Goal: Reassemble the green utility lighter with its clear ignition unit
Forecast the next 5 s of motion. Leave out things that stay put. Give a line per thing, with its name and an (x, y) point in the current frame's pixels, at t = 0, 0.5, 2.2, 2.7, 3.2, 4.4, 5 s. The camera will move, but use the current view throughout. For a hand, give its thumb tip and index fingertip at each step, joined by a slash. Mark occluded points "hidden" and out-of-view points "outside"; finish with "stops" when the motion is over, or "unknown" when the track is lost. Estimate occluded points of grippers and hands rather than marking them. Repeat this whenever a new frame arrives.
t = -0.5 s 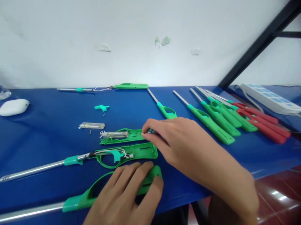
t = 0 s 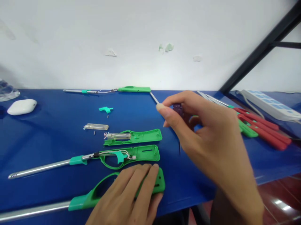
assembled green utility lighter: (93, 198) (92, 198) (137, 172) (205, 132) (203, 128) stops
purple-handled screwdriver: (179, 119) (179, 138) (173, 146) (173, 146) (173, 146) hidden hidden
clear ignition unit: (118, 136) (118, 136) (118, 136) (118, 136) (118, 136) (124, 139) (126, 134)
right hand: (158, 108)/(159, 117) (165, 122)/(166, 124) (153, 158)/(168, 179) (203, 120)/(197, 126) (185, 122)/(179, 121) (136, 148)/(122, 149) (142, 148)/(108, 148)

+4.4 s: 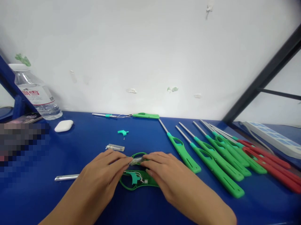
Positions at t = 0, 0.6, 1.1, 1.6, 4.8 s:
clear ignition unit: (138, 161) (142, 157) (144, 156) (151, 150) (147, 164)
left hand: (126, 159)/(133, 163) (123, 161)/(132, 161) (127, 161)/(133, 160) (130, 171)/(138, 177) (115, 172)/(120, 168)
right hand: (150, 171)/(137, 170) (156, 171)/(129, 167) (164, 159)/(155, 171) (166, 155)/(157, 166) (148, 188)/(143, 187)

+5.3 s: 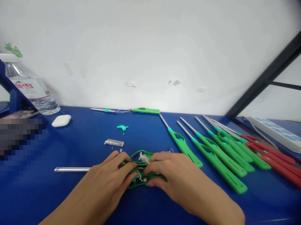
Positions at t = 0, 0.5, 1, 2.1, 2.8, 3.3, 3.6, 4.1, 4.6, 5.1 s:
clear ignition unit: (146, 159) (147, 154) (151, 157) (148, 163) (149, 165) (149, 164) (148, 165) stops
left hand: (132, 168)/(135, 173) (126, 163)/(136, 163) (128, 163)/(135, 168) (131, 162)/(136, 169) (132, 163)/(135, 173) (130, 164)/(136, 172) (130, 164)/(135, 173) (128, 166)/(135, 175) (128, 165)/(133, 175) (127, 168)/(133, 177)
right hand: (148, 183)/(143, 184) (161, 170)/(139, 173) (158, 161)/(148, 156) (155, 163)/(140, 164) (147, 165)/(142, 168) (150, 164)/(142, 168) (151, 165)/(142, 168) (148, 167)/(141, 168) (149, 169)/(144, 172) (149, 168)/(143, 172)

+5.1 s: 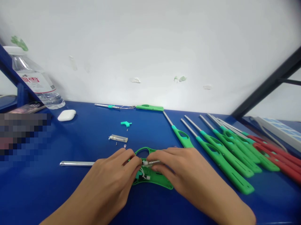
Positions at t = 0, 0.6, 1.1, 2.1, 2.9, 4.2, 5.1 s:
right hand: (153, 165)/(147, 168) (153, 166)/(146, 166) (151, 166)/(145, 165) (150, 167)/(146, 168) (151, 167)/(147, 170) (150, 168)/(148, 171) (149, 168)/(150, 174)

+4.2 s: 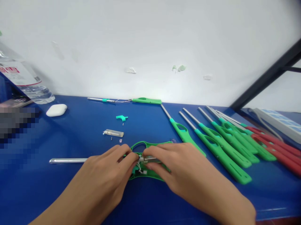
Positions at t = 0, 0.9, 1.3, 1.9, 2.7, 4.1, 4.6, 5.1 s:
left hand: (127, 159)/(133, 170) (131, 160)/(134, 171) (132, 159)/(136, 166) (133, 156)/(136, 159) (134, 156)/(137, 161) (138, 161)/(139, 167) (136, 159)/(141, 159) (136, 159)/(139, 164)

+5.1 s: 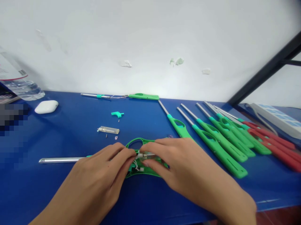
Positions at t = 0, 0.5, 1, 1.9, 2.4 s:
left hand: (131, 156)/(135, 161) (131, 158)/(133, 168) (130, 158)/(134, 164) (129, 158)/(135, 166) (129, 162)/(136, 167)
right hand: (143, 159)/(141, 162) (143, 159)/(142, 161) (143, 161)/(143, 163) (144, 161)/(144, 165) (144, 165)/(147, 170)

